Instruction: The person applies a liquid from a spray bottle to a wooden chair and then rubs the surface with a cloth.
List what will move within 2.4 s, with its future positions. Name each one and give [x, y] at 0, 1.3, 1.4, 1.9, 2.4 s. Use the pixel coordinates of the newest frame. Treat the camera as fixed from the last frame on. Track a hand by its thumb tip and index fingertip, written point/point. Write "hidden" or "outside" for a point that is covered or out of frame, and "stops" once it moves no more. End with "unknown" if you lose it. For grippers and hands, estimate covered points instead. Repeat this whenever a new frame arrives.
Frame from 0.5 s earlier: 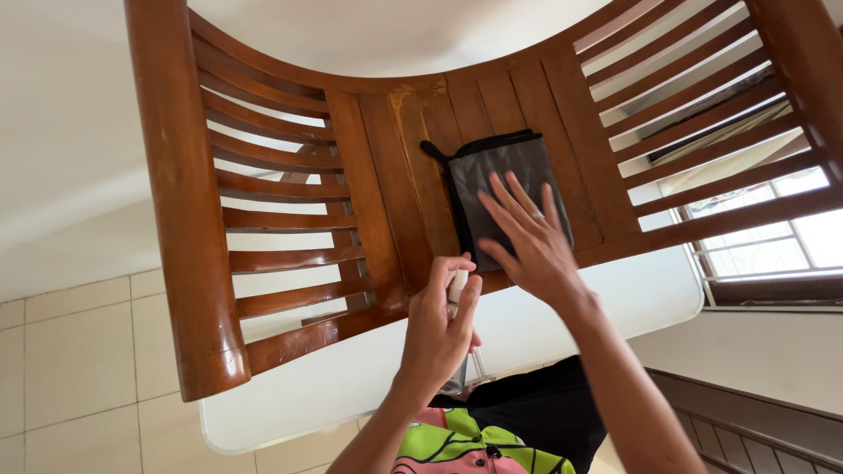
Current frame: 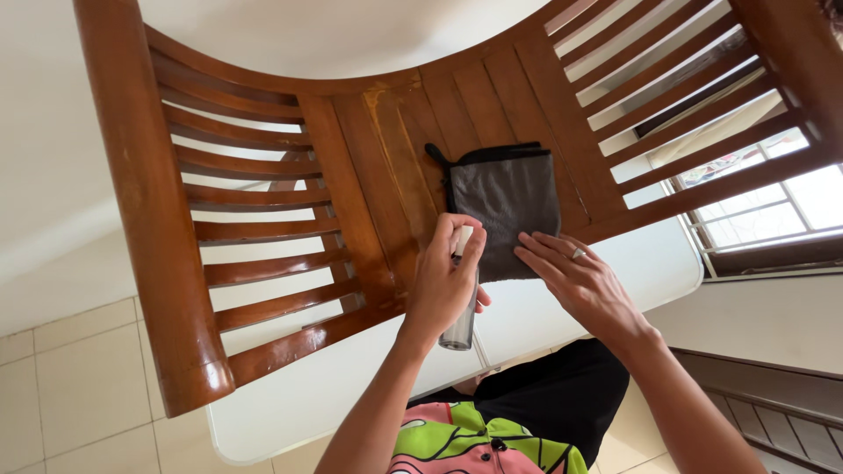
clear spray bottle with white cap: [460, 290] [462, 250] [461, 250] [453, 253] [461, 233]
dark gray cloth: [504, 211] [512, 182] [508, 180] [508, 182] [529, 188]
left hand: [482, 229]/[478, 231] [494, 206]/[476, 194] [492, 201]/[473, 186] [473, 197]/[468, 188] [480, 172]/[479, 174]
right hand: [542, 285]/[519, 244] [546, 165]/[548, 144] [523, 174]/[518, 147] [500, 197]/[509, 151] [501, 201]/[512, 153]

